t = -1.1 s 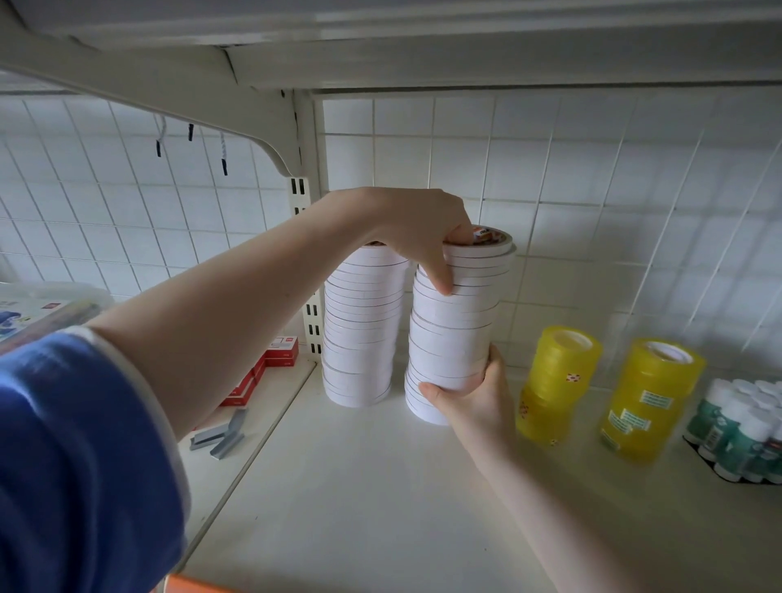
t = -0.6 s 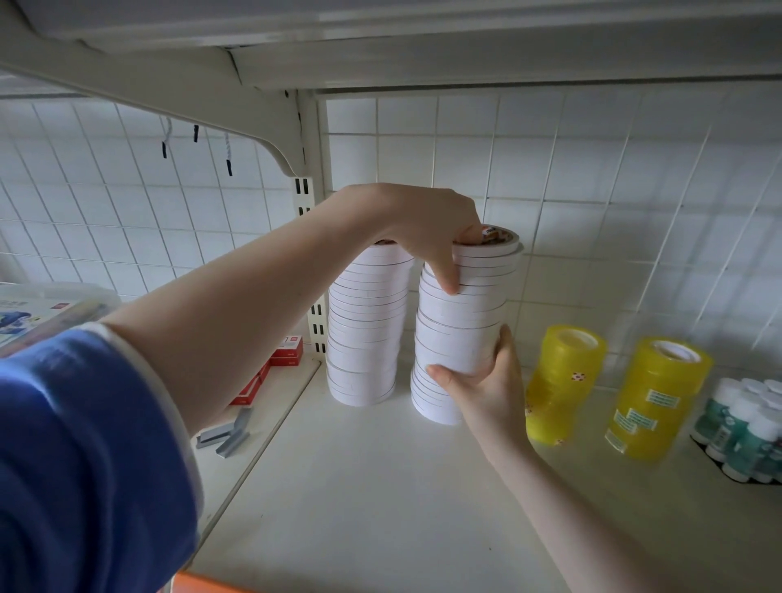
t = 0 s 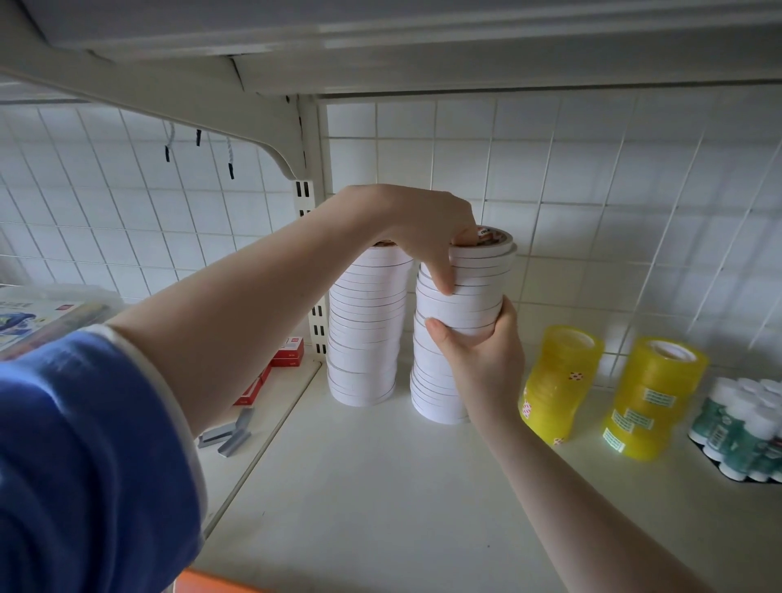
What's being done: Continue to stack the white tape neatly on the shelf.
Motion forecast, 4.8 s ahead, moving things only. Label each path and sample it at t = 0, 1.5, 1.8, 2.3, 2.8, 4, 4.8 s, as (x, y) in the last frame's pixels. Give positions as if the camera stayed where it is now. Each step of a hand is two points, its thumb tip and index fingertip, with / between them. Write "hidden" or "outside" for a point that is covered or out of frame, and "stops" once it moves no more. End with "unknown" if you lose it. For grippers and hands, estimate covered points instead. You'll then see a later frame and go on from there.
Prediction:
left hand: (457, 289)/(443, 260) (501, 271)/(513, 226) (585, 318)/(603, 257) (689, 386)/(721, 314) (672, 393)/(694, 333) (670, 406)/(683, 347) (639, 400)/(627, 304)
right hand: (430, 322)/(481, 295) (468, 410)/(503, 378) (577, 469)/(590, 460) (660, 470)/(696, 456) (616, 450)/(643, 418) (619, 440)/(643, 419) (734, 474)/(757, 435)

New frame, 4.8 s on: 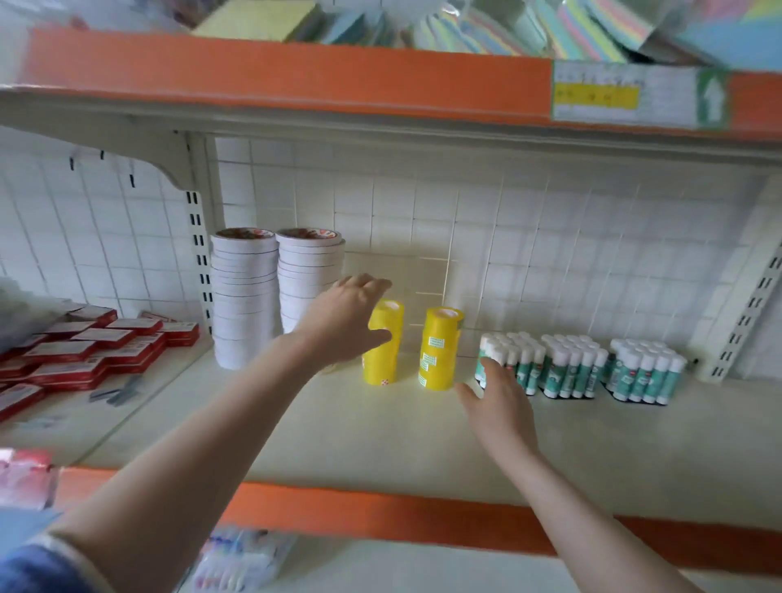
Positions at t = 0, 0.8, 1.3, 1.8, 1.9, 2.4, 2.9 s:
left hand: (392, 330)/(392, 274) (471, 404)/(455, 335) (533, 377)/(520, 319) (504, 369)/(519, 333) (501, 368)/(519, 333) (508, 368)/(523, 328) (543, 369)/(545, 324)
right hand: (460, 379)/(482, 359) (620, 440)/(639, 415) (615, 368)/(616, 329) (570, 363)/(560, 329) (568, 363)/(561, 335) (593, 361)/(586, 320) (616, 369)/(611, 338)

